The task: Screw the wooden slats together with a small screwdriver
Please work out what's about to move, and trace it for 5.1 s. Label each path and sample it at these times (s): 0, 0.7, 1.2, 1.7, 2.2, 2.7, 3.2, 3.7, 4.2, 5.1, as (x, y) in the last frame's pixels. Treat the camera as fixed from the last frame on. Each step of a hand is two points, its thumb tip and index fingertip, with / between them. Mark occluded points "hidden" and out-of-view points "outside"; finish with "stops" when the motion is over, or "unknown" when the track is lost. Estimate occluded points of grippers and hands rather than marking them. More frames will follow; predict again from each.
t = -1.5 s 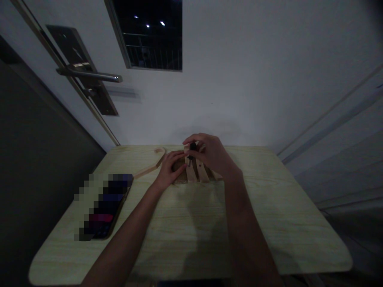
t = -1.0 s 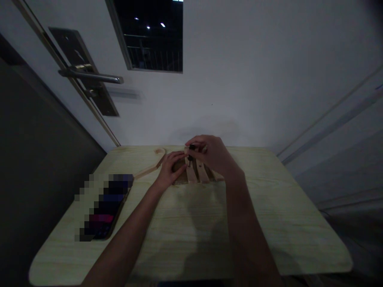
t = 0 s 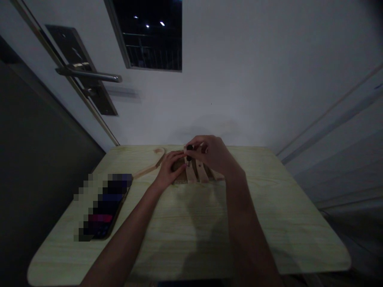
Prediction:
right hand: (189, 151)/(187, 149) (191, 153)/(183, 147) (183, 152)/(184, 151) (186, 146)/(183, 140) (185, 146)/(182, 148) (185, 148)/(185, 149) (192, 146)/(182, 148) (190, 150)/(183, 150) (188, 150)/(183, 149) (185, 148)/(188, 148)

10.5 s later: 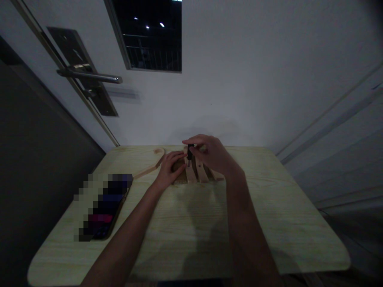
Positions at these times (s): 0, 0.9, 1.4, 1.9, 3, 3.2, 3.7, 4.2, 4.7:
right hand: (192, 149)/(183, 144) (192, 147)/(183, 142) (186, 150)/(186, 150) (186, 149)/(187, 151) (188, 153)/(188, 147) (194, 150)/(186, 147) (185, 153)/(186, 151) (189, 153)/(189, 151) (190, 150)/(185, 147)

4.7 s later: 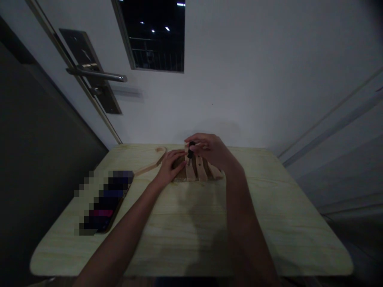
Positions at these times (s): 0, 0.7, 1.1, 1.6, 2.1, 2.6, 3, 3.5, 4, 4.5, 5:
right hand: (189, 148)/(185, 145) (188, 152)/(185, 149) (190, 156)/(187, 148) (185, 154)/(187, 149) (184, 154)/(184, 148) (186, 154)/(187, 148) (192, 150)/(185, 147) (188, 147)/(186, 141) (187, 154)/(181, 145) (192, 150)/(178, 144) (184, 150)/(185, 151)

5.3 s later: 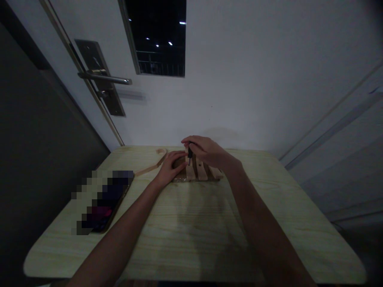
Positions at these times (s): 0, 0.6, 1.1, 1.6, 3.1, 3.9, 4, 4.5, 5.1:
right hand: (189, 145)/(181, 145) (185, 147)/(188, 146) (192, 147)/(181, 143) (190, 147)/(186, 143) (188, 147)/(187, 147) (189, 149)/(189, 150) (191, 150)/(190, 149) (188, 153)/(185, 148) (190, 155)/(188, 148)

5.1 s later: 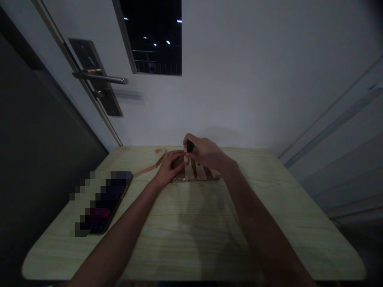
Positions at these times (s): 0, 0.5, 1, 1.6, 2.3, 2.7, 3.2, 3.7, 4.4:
right hand: (188, 155)/(186, 148) (183, 155)/(184, 145) (191, 152)/(186, 143) (188, 152)/(187, 145) (189, 153)/(188, 147) (184, 152)/(190, 149) (191, 149)/(188, 145) (187, 148)/(190, 146) (191, 148)/(190, 146)

